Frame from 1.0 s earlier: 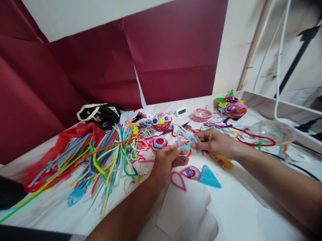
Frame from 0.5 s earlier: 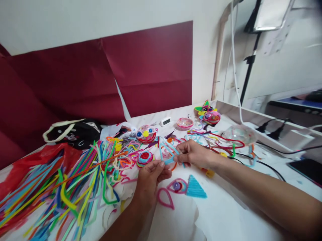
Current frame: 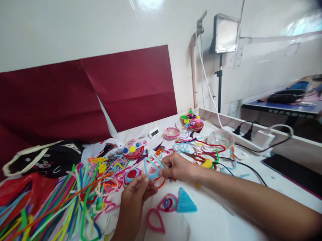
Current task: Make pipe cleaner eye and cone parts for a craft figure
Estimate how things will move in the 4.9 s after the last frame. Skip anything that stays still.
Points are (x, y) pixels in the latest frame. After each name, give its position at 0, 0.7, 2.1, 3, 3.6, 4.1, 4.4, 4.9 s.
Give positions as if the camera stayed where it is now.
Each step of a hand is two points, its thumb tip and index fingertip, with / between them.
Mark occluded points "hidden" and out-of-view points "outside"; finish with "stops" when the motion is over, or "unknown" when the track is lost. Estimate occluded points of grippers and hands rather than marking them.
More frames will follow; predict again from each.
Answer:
light blue pipe cleaner bent into a triangle with a long tail: (154, 171) (151, 171) (151, 176) (152, 177) (152, 176) (150, 176) (149, 175) (149, 173)
right hand: (159, 177)/(167, 176) (157, 167)/(165, 169) (151, 180)/(158, 177) (153, 181)/(158, 179) (153, 182)/(156, 177) (152, 182)/(159, 181) (152, 175)/(163, 178) (155, 169)/(162, 172)

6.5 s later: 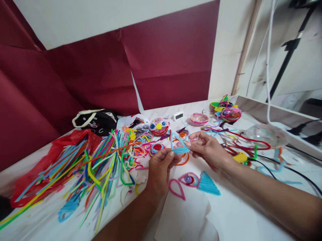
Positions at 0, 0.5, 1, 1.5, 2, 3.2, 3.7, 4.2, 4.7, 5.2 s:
left hand: (176, 152)/(172, 151) (174, 152)/(172, 151) (174, 153)/(171, 151) (173, 155)/(170, 153) (173, 157)/(170, 154) (171, 161)/(167, 157) (170, 160)/(166, 158) (169, 159)/(167, 156) (170, 154)/(170, 153) (171, 153)/(171, 152)
right hand: (187, 146)/(190, 140) (186, 145)/(185, 146) (184, 148)/(184, 143) (184, 150)/(185, 144) (188, 154)/(186, 143) (185, 154)/(185, 141) (186, 155)/(183, 146) (185, 153)/(182, 146) (183, 152)/(181, 146) (182, 148)/(181, 147)

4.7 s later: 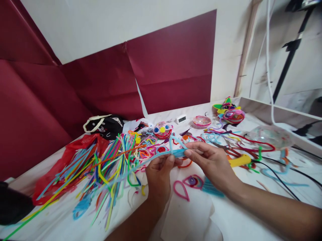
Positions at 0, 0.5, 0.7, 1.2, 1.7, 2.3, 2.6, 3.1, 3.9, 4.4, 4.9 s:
light blue pipe cleaner bent into a triangle with a long tail: (177, 150) (178, 149) (180, 150) (180, 150) (181, 151) (183, 151) (182, 152) (185, 154) (186, 155) (187, 155) (187, 158)
left hand: (173, 156)/(174, 155) (175, 155)/(174, 154) (176, 154)/(175, 154) (176, 155)/(176, 154) (178, 155)/(177, 154) (178, 156)/(178, 153) (178, 155)/(180, 154) (181, 157)/(183, 156) (179, 157)/(179, 156) (181, 158)/(180, 157) (181, 162)/(184, 161)
right hand: (185, 153)/(184, 148) (185, 150)/(183, 149) (187, 148)/(186, 152) (184, 150)/(186, 154) (182, 153)/(189, 159) (184, 152)/(192, 160) (184, 152)/(192, 161) (182, 154)/(189, 163) (185, 156)/(186, 161) (187, 158)/(189, 162) (186, 162)/(188, 165)

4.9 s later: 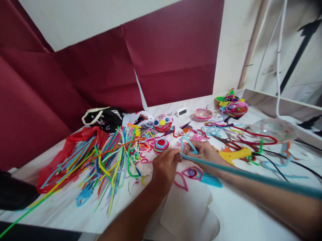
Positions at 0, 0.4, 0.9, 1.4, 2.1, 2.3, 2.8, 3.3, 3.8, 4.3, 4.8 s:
light blue pipe cleaner bent into a triangle with a long tail: (186, 150) (186, 148) (186, 149) (185, 149) (183, 148) (183, 147) stops
left hand: (180, 154)/(184, 153) (180, 149)/(179, 147) (185, 152)/(179, 152) (184, 150)/(184, 153) (181, 148)/(179, 150) (180, 147)/(178, 149) (179, 147)/(176, 148) (178, 147)/(175, 147) (178, 147)/(175, 146) (178, 148)/(173, 145) (175, 145)/(175, 142)
right hand: (185, 154)/(187, 157) (185, 150)/(187, 155) (183, 155)/(185, 155) (181, 154)/(186, 150) (183, 148)/(186, 143) (184, 145)/(187, 144) (185, 146)/(189, 145) (185, 144)/(187, 146) (186, 146)/(187, 144) (186, 147)/(188, 142) (185, 145)/(188, 141)

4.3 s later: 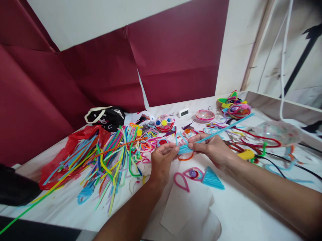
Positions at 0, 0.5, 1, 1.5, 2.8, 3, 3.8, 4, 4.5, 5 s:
left hand: (180, 148)/(175, 146) (177, 145)/(178, 142) (181, 148)/(182, 148) (182, 149)/(178, 148) (183, 151)/(179, 150) (183, 151)/(179, 149) (182, 150)/(179, 150) (181, 150)/(179, 150) (183, 151)/(180, 150) (183, 151)/(171, 148)
right hand: (188, 147)/(190, 142) (188, 145)/(191, 142) (187, 146)/(190, 143) (187, 148)/(189, 142) (188, 151)/(189, 140) (187, 149)/(190, 142) (187, 148)/(183, 148) (185, 152)/(183, 148) (186, 152)/(184, 150) (187, 149)/(187, 150)

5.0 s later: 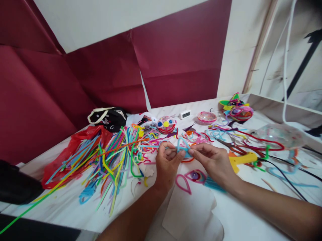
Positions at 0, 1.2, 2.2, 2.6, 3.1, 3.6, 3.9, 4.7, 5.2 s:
light blue pipe cleaner bent into a triangle with a long tail: (184, 150) (186, 148) (191, 151) (191, 152) (192, 153) (192, 154) (192, 156) (190, 153) (190, 153)
left hand: (185, 152)/(174, 149) (181, 149)/(180, 147) (187, 152)/(187, 153) (187, 154)/(188, 152) (182, 155)/(189, 152) (188, 156)/(186, 154) (192, 160)/(185, 156) (188, 152)/(184, 153) (187, 152)/(185, 153)
right hand: (190, 151)/(189, 152) (190, 148)/(191, 151) (188, 150)/(190, 154) (189, 152)/(192, 156) (190, 154)/(193, 158) (189, 157)/(192, 160) (191, 162)/(190, 160) (188, 155)/(190, 156) (192, 157)/(190, 156)

